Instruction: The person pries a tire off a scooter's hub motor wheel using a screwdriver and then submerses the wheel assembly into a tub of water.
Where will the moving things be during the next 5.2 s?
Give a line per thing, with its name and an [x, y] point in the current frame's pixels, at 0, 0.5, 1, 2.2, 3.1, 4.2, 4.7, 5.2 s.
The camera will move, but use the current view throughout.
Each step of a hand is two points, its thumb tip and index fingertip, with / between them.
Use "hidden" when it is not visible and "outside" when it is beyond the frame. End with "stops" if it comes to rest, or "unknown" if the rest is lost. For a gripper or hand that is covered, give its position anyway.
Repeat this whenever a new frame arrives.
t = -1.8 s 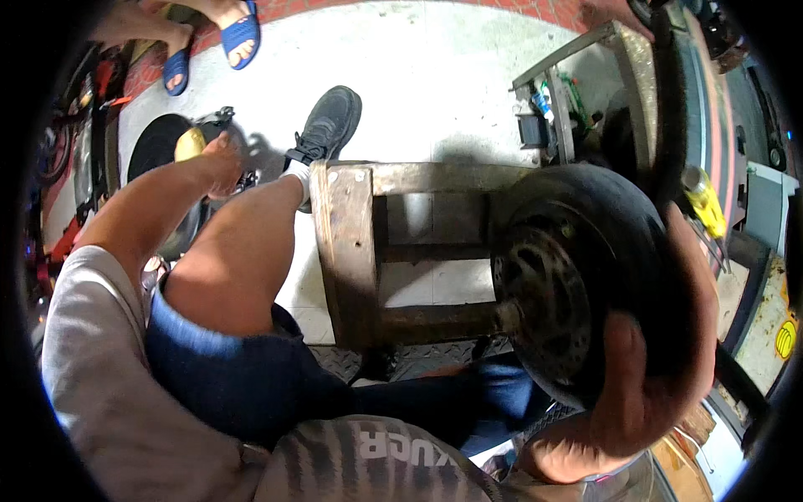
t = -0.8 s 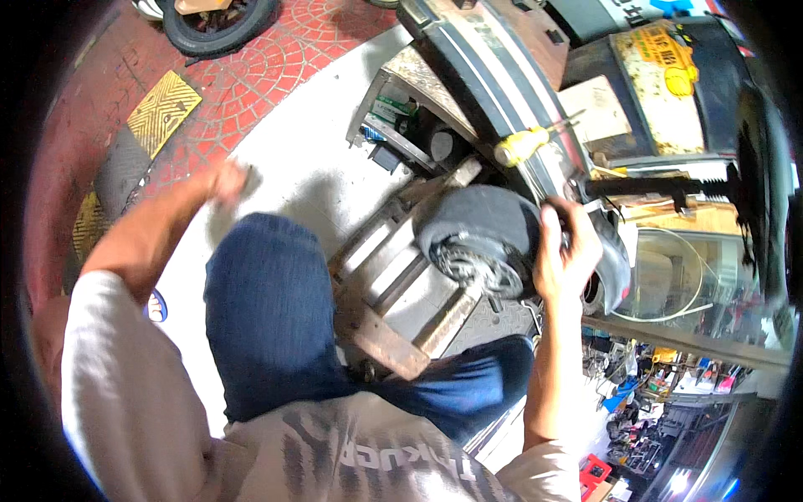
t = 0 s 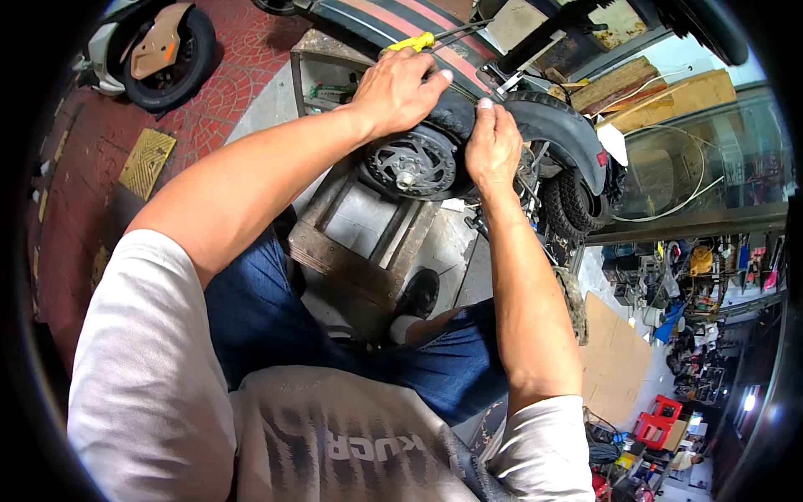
scooter hub motor wheel with black tire: [420, 151] [427, 150] [438, 157] [420, 182] [414, 182] [420, 183] [432, 163] [426, 158]
long yellow-handled screwdriver: [428, 40] [428, 40] [428, 40] [584, 171] [559, 152] [627, 118] [606, 20] [594, 16]
left hand: [447, 78]/[426, 71] [462, 75]/[438, 78] [455, 161]/[433, 104] [402, 216]/[422, 146] [398, 220]/[425, 153] [404, 217]/[429, 158] [429, 187]/[442, 126] [443, 181]/[442, 116]
right hand: [485, 102]/[483, 114] [491, 100]/[493, 115] [479, 75]/[487, 67] [712, 162]/[689, 151] [646, 103]/[628, 96] unknown

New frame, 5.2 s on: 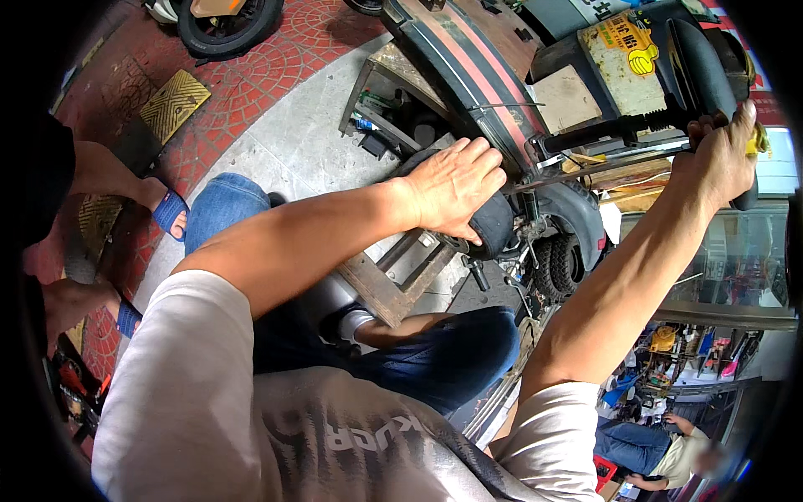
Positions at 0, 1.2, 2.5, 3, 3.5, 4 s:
long yellow-handled screwdriver: [646, 157] [644, 157] [640, 172] [644, 179] [637, 169] [628, 160]
left hand: [474, 233]/[493, 181] [486, 223]/[499, 178] [484, 227]/[503, 183] [485, 227]/[505, 183] [486, 227]/[502, 177] [460, 201]/[470, 152]
right hand: [745, 104]/[730, 111] [741, 123]/[732, 126] [753, 151]/[739, 186] [760, 169]/[740, 182] [750, 151]/[737, 172] [753, 131]/[739, 166]

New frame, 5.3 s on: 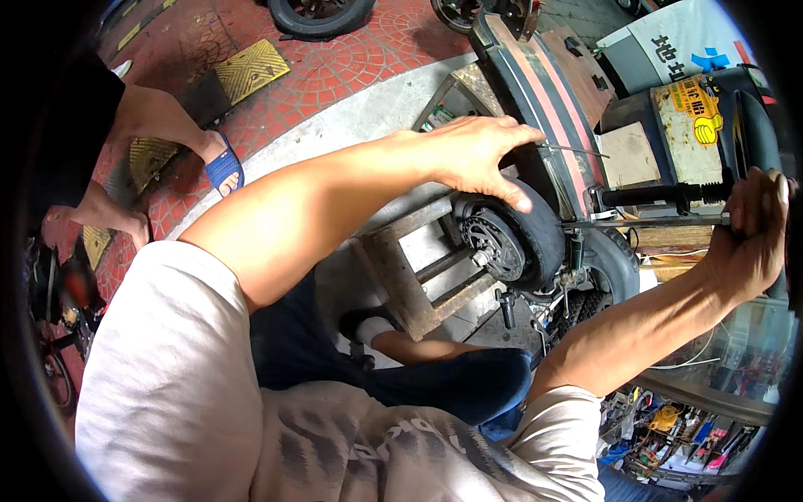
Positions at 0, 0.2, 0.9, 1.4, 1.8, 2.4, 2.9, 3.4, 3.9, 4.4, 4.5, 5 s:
scooter hub motor wheel with black tire: [508, 233] [508, 233] [508, 233] [513, 238] [513, 242] [513, 241] [514, 229] [514, 222] [519, 224] [522, 226] [520, 226] [526, 233]
long yellow-handled screwdriver: [684, 222] [692, 223] [700, 233] [697, 236] [678, 265] [677, 287] [665, 350] [644, 340] [636, 341] [636, 335] [637, 338] [609, 361]
left hand: [529, 193]/[537, 136] [509, 66]/[552, 147] [540, 102]/[545, 147] [539, 208]/[534, 189] [556, 216]/[545, 205] [559, 219]/[548, 205] [578, 196]/[558, 181] [572, 176]/[551, 167] [582, 173]/[552, 166] [582, 174]/[566, 171] [580, 174]/[563, 171] [589, 185]/[561, 178]
right hand: [781, 187]/[768, 189] [779, 189]/[768, 188] [780, 194]/[776, 200] [782, 204]/[775, 216] [770, 307]/[756, 293] [749, 352]/[740, 335] [727, 444]/[734, 412] [723, 425]/[716, 414] [704, 461]/[697, 453] [696, 465]/[686, 452] [691, 468]/[683, 455] outside/[622, 489]

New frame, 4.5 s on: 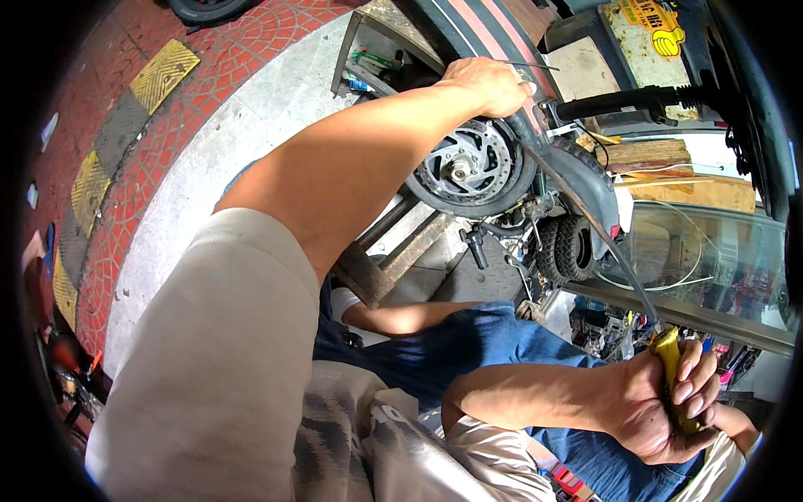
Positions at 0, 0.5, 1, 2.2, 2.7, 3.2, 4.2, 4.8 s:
scooter hub motor wheel with black tire: [469, 158] [477, 165] [458, 169] [463, 176] [461, 178] [460, 175] [464, 171] [465, 162]
long yellow-handled screwdriver: [631, 276] [601, 312] [664, 191] [655, 169] [653, 174] [652, 172] [642, 307] [620, 305]
left hand: [527, 87]/[507, 88] [541, 99]/[506, 96] [509, 110]/[480, 109] [508, 130]/[472, 120] [509, 133]/[473, 120] [510, 134]/[474, 118] [523, 115]/[488, 108] [524, 107]/[490, 102]
right hand: [713, 436]/[702, 422] outside/[632, 480] unknown

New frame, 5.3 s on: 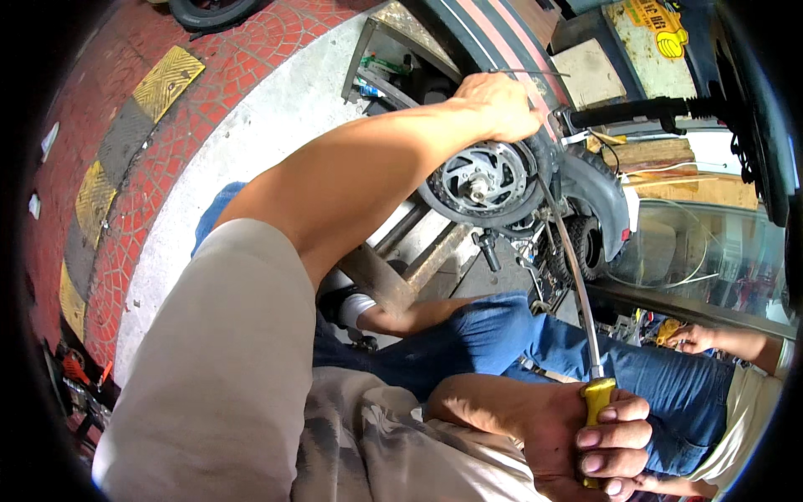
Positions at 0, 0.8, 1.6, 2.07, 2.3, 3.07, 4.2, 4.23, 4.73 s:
long yellow-handled screwdriver: [587, 320] [645, 237] [634, 228] [629, 217] [629, 211] [628, 203] [614, 180] [613, 180] [628, 202]
left hand: [539, 113]/[506, 109] [523, 131]/[487, 123] [513, 185]/[491, 126] [515, 188]/[487, 131] [513, 187]/[490, 129] [492, 113]/[467, 113] [508, 124]/[468, 112] [508, 124]/[469, 112] [510, 113]/[481, 113]
right hand: outside/[621, 486] [760, 298]/[743, 305] [749, 295]/[748, 281] [746, 266]/[745, 253] [745, 249]/[742, 239] [747, 239]/[745, 234] [731, 181]/[725, 181] [731, 181]/[724, 181] [748, 235]/[743, 232]

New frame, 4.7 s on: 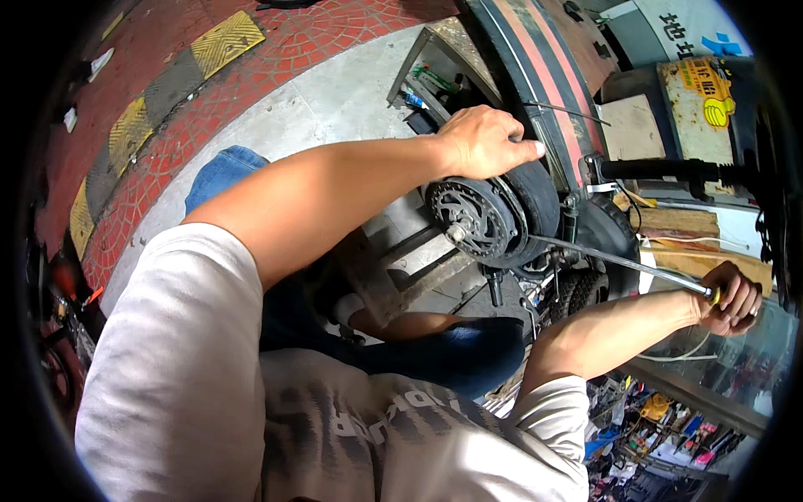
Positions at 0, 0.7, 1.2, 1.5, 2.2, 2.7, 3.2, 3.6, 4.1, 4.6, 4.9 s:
long yellow-handled screwdriver: [640, 267] [593, 373] [590, 448] [542, 420] [407, 306] [407, 306] hidden hidden hidden hidden hidden
left hand: [543, 153]/[515, 148] [530, 118]/[501, 124] [500, 119]/[477, 127] [494, 122]/[475, 119] [276, 241]/[279, 225] [229, 246]/[235, 231] [190, 160]/[198, 172] unknown
right hand: [753, 324]/[749, 320] [636, 500]/[620, 493] outside [590, 429]/[573, 424] [506, 310]/[508, 298] [362, 247]/[398, 225] [382, 274]/[414, 264] [440, 322]/[447, 319] [471, 293]/[463, 306] [406, 108]/[396, 134] [182, 138]/[190, 154]

